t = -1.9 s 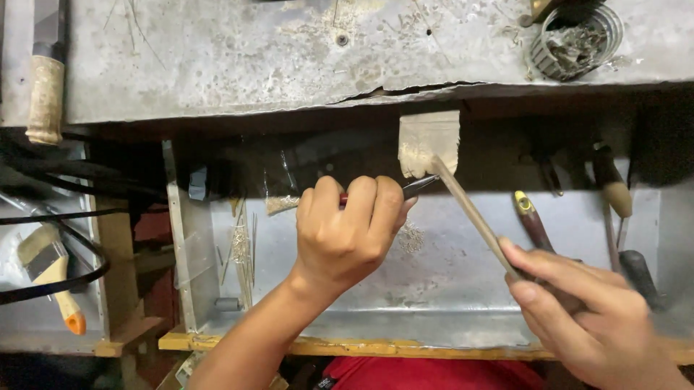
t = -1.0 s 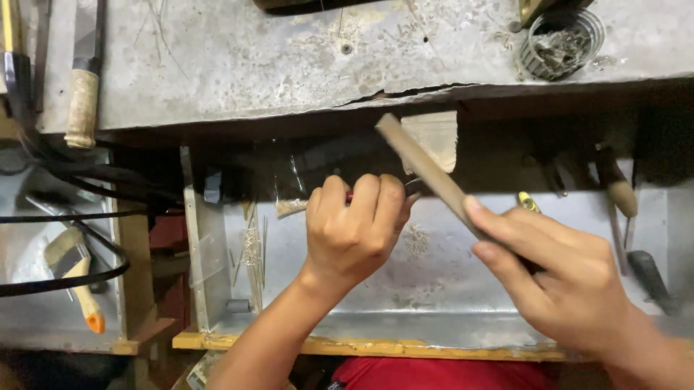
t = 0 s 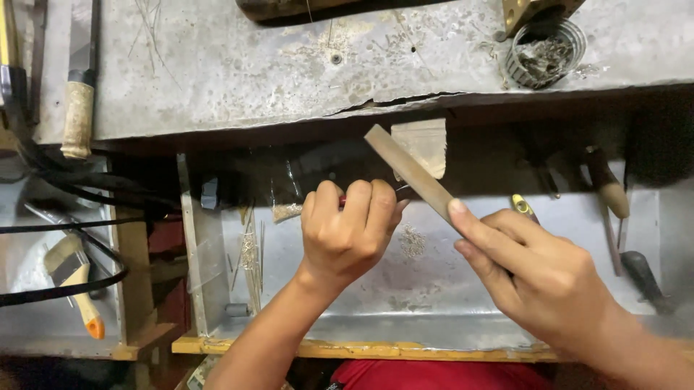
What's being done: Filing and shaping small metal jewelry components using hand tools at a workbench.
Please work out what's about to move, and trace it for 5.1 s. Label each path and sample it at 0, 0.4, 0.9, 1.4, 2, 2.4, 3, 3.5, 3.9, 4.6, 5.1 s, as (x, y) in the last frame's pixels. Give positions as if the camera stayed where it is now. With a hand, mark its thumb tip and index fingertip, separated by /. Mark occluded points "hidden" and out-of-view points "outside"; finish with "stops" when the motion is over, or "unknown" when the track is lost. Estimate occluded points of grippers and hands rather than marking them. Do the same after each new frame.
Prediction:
flat metal hand file with dark handle: (442, 203) (486, 246) (490, 251) (487, 252) (485, 251) (465, 230) (485, 244) (474, 228) (430, 218) (475, 237) (472, 235)
left hand: (405, 204)/(374, 195) (403, 203)/(374, 196) (403, 204)/(376, 194) (403, 203)/(375, 193) (405, 202)/(373, 194) (404, 203)/(376, 192) (402, 201)/(373, 199) (403, 201)/(375, 192) (396, 189)/(375, 204) (403, 204)/(376, 194) (403, 204)/(377, 193)
right hand: (465, 247)/(457, 209) (501, 286)/(496, 238) (509, 293)/(505, 247) (510, 294)/(499, 249) (507, 293)/(501, 247) (483, 268)/(482, 227) (505, 287)/(496, 239) (495, 271)/(492, 230) (459, 260)/(449, 217) (491, 277)/(491, 236) (491, 278)/(488, 234)

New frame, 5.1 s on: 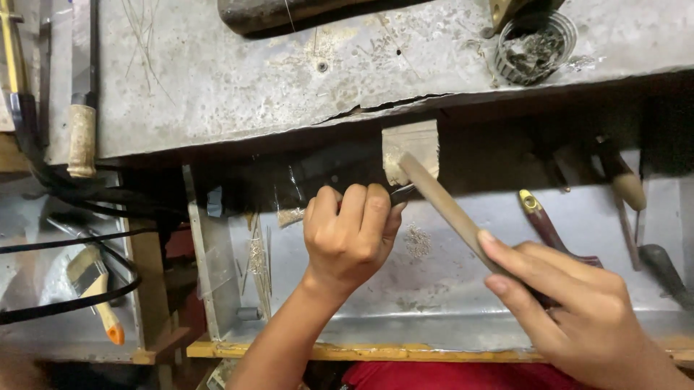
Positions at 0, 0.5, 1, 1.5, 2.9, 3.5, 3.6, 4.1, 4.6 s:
flat metal hand file with dark handle: (473, 236) (464, 233) (479, 181) (548, 194) (519, 179) (487, 262) (482, 248) (501, 263) (495, 240)
needle-nose pliers with red handles: (381, 200) (381, 202) (387, 206) (421, 279) (402, 238) (379, 206) stops
left hand: (398, 209)/(374, 198) (403, 209)/(373, 198) (400, 205)/(380, 213) (452, 284)/(456, 274) (422, 242)/(406, 220) (397, 208)/(381, 179) (398, 206)/(380, 180) stops
right hand: (493, 280)/(488, 235) (484, 271)/(481, 232) (458, 248)/(462, 184) (493, 250)/(470, 247) (514, 236)/(496, 183) (518, 305)/(488, 259) (516, 303)/(490, 251) (535, 305)/(504, 263) (525, 292)/(503, 243)

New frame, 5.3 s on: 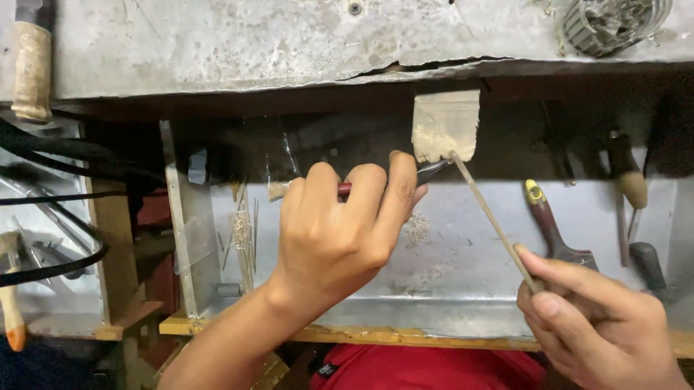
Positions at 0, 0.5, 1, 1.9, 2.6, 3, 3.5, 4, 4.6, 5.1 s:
flat metal hand file with dark handle: (509, 245) (510, 251) (506, 242) (485, 202) (631, 220) (640, 209) (643, 208) (558, 175) (501, 239) (499, 239)
needle-nose pliers with red handles: (402, 181) (400, 182) (398, 185) (399, 188) (406, 229) (432, 283) (432, 287) (411, 227) (394, 186) (401, 179)
left hand: (423, 186)/(391, 164) (423, 191)/(389, 164) (424, 194)/(389, 164) (429, 197)/(390, 165) (430, 225)/(424, 201) (469, 288)/(478, 255) (458, 283)/(478, 245) (432, 231)/(421, 192) (418, 193)/(399, 158) (420, 173)/(395, 162)
right hand: (538, 303)/(528, 246) (541, 306)/(518, 253) (539, 304)/(521, 244) (507, 259)/(508, 216) (521, 214)/(496, 196) (505, 255)/(480, 248) (504, 255)/(494, 254) (510, 238)/(520, 173) (537, 291)/(507, 244) (533, 301)/(513, 243)

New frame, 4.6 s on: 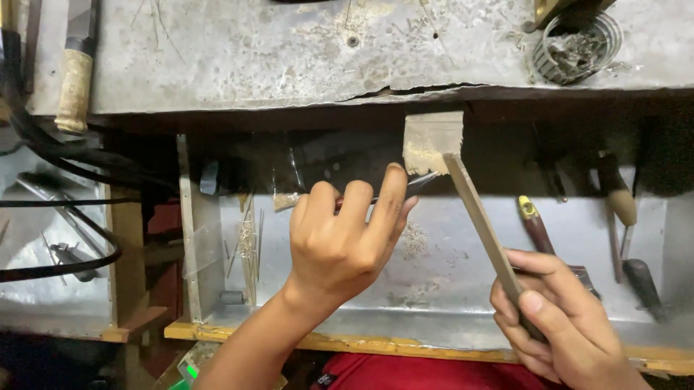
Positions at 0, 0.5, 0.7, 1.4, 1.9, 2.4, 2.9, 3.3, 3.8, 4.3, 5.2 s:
flat metal hand file with dark handle: (493, 249) (492, 249) (480, 221) (474, 201) (467, 194) (471, 203) (486, 212) (493, 234) (488, 234) (483, 229) (509, 221)
needle-nose pliers with red handles: (390, 194) (397, 188) (400, 192) (397, 189) (398, 188) (399, 190) (399, 191) (398, 192) (396, 192) (402, 188) (404, 188)
left hand: (412, 200)/(395, 169) (413, 182)/(392, 173) (410, 174)/(391, 179) (399, 169)/(385, 185) (398, 167)/(389, 186) (406, 169)/(389, 184) (390, 172)/(387, 186) (390, 169)/(382, 197) (398, 171)/(388, 183) stops
right hand: (527, 298)/(500, 254) (524, 307)/(505, 252) (507, 278)/(498, 229) (501, 255)/(495, 210) (492, 248)/(483, 205) (496, 255)/(486, 214) (504, 260)/(496, 224) (508, 284)/(505, 248) (500, 284)/(498, 242) (507, 282)/(498, 234) (539, 289)/(526, 237)

